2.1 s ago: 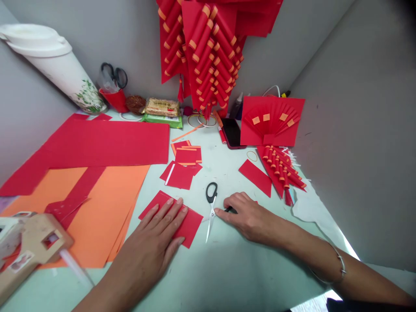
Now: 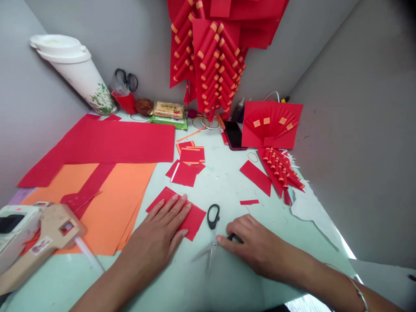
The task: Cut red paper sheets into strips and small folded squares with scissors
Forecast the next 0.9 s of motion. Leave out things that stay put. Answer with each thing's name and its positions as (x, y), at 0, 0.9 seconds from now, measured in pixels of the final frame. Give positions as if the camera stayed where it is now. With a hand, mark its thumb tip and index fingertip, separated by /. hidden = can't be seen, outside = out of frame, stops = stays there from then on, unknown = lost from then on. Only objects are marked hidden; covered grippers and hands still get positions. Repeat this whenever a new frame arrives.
black-handled scissors: (214, 243) (228, 195)
left hand: (185, 231)/(192, 206) (179, 229)/(172, 196)
right hand: (235, 243)/(216, 237) (194, 237)/(193, 213)

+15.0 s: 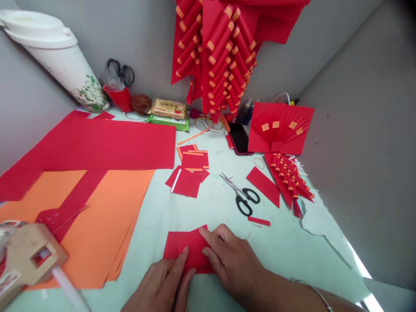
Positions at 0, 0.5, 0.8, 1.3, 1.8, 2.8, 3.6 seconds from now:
right hand: (207, 251)/(197, 232) (206, 251)/(198, 231) (205, 252)/(198, 231) (205, 252)/(197, 232) (205, 252)/(197, 234) (207, 252)/(199, 232) (206, 302)/(195, 271)

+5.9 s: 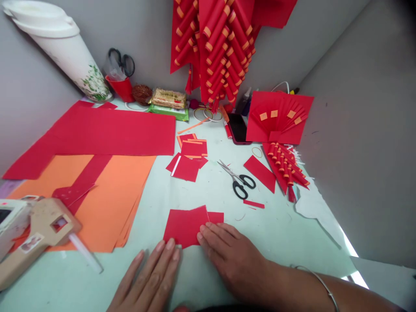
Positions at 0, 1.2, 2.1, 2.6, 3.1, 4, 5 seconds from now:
black-handled scissors: (236, 179) (236, 179) (236, 179) (236, 179) (236, 179) (240, 186) (231, 210)
right hand: (211, 261)/(197, 240) (203, 272)/(190, 247) (214, 266)/(203, 244) (207, 271)/(194, 244) (231, 201)/(227, 186) (244, 199)/(237, 181) (240, 215)/(224, 204)

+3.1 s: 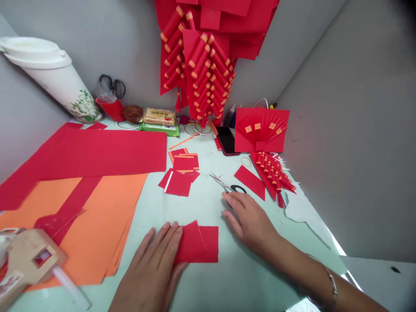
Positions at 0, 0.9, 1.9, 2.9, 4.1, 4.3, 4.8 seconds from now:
black-handled scissors: (228, 188) (232, 199) (226, 223) (210, 227) (210, 229) stops
folded red paper piece: (188, 243) (178, 243) (178, 243) (178, 242) (182, 239) stops
left hand: (185, 262)/(185, 230) (170, 259)/(177, 239) (167, 257)/(176, 248) (169, 254)/(174, 240) (160, 265)/(191, 238) (163, 263)/(193, 236) (169, 261)/(192, 235)
right hand: (225, 214)/(220, 199) (237, 211)/(230, 194) (235, 228)/(219, 218) (223, 228)/(205, 217) (224, 228)/(212, 223) (224, 231)/(210, 224) (224, 240)/(215, 230)

